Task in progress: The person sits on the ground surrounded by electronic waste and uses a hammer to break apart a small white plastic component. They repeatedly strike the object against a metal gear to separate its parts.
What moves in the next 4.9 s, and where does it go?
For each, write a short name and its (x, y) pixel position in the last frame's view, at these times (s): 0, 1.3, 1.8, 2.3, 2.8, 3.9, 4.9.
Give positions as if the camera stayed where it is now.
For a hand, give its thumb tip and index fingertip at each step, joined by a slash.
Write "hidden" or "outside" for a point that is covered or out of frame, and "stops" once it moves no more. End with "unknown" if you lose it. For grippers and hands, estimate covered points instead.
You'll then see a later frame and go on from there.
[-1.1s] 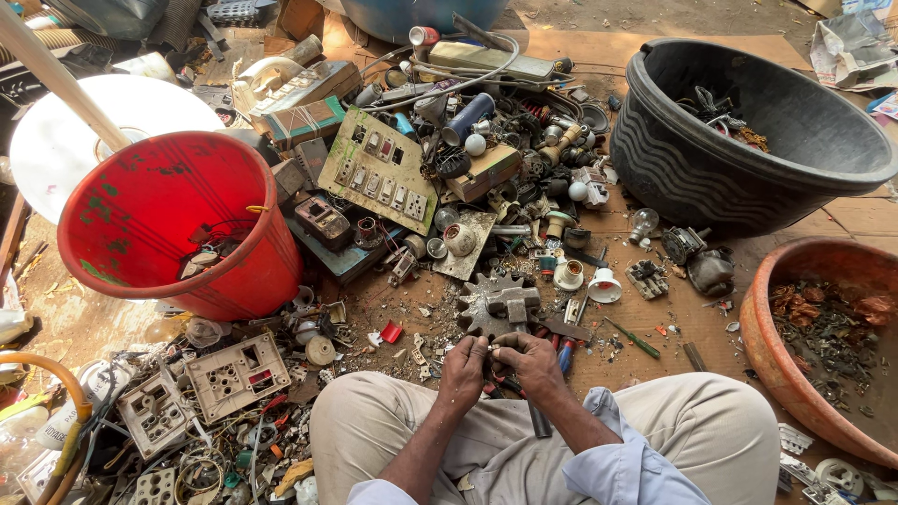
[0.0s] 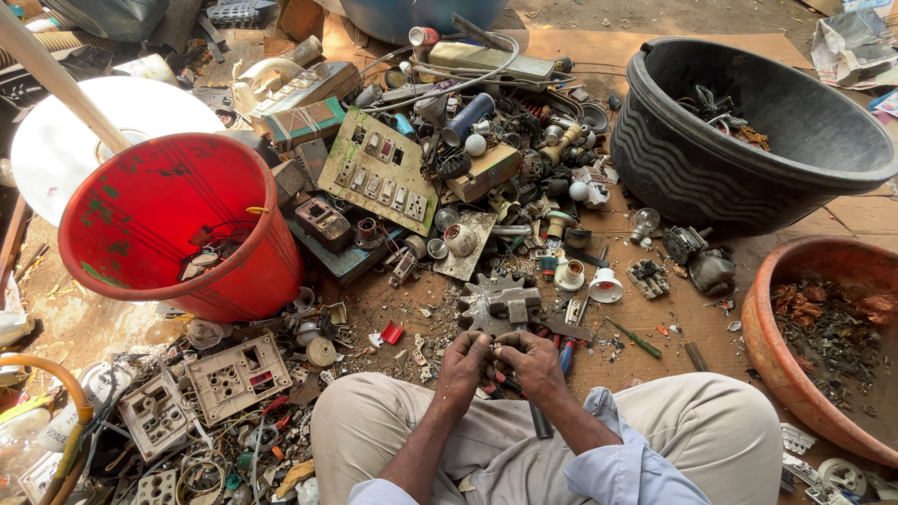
small plastic and metal component: (492, 345) (463, 332) (475, 338) (488, 344) (484, 342) (483, 342) (477, 349)
left hand: (482, 336)/(490, 345) (460, 327)/(467, 341) (441, 320)/(479, 330) (478, 337)/(485, 333) (478, 336)/(485, 340) (475, 337)/(482, 340) (470, 345)/(474, 343)
right hand: (500, 350)/(496, 345) (495, 346)/(496, 347) (504, 334)/(495, 338) (489, 343)/(488, 339) (490, 342)/(486, 344) (491, 343)/(487, 341) (483, 354)/(482, 346)

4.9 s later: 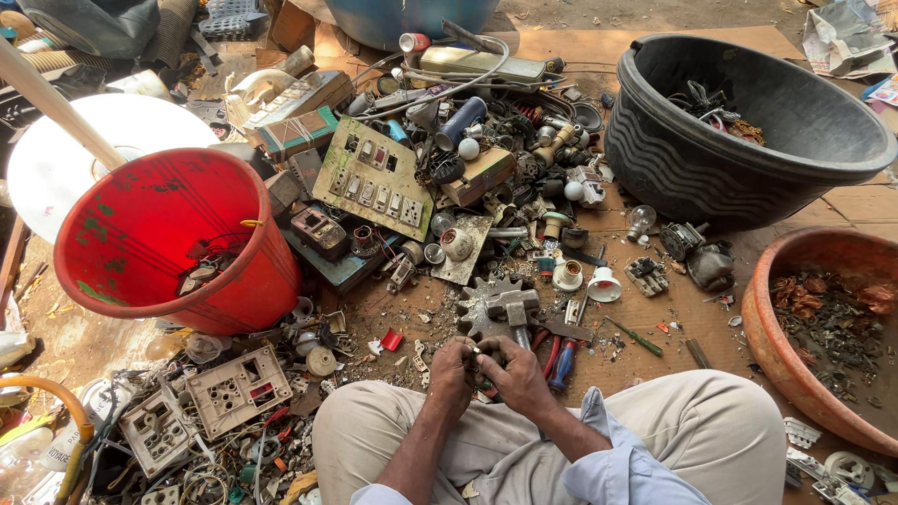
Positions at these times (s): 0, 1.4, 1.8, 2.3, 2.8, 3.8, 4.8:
small plastic and metal component: (476, 352) (478, 343) (480, 345) (479, 346) (479, 345) (454, 340) (484, 344)
left hand: (469, 348)/(473, 346) (473, 345)/(475, 343) (475, 344)/(477, 341) (474, 344)/(478, 343) (475, 345)/(477, 343) (453, 339)/(454, 333) (478, 345)/(482, 336)
right hand: (481, 357)/(480, 350) (483, 352)/(484, 348) (483, 353)/(483, 347) (483, 354)/(483, 348) (485, 351)/(484, 349) (493, 349)/(502, 341) (488, 347)/(484, 350)

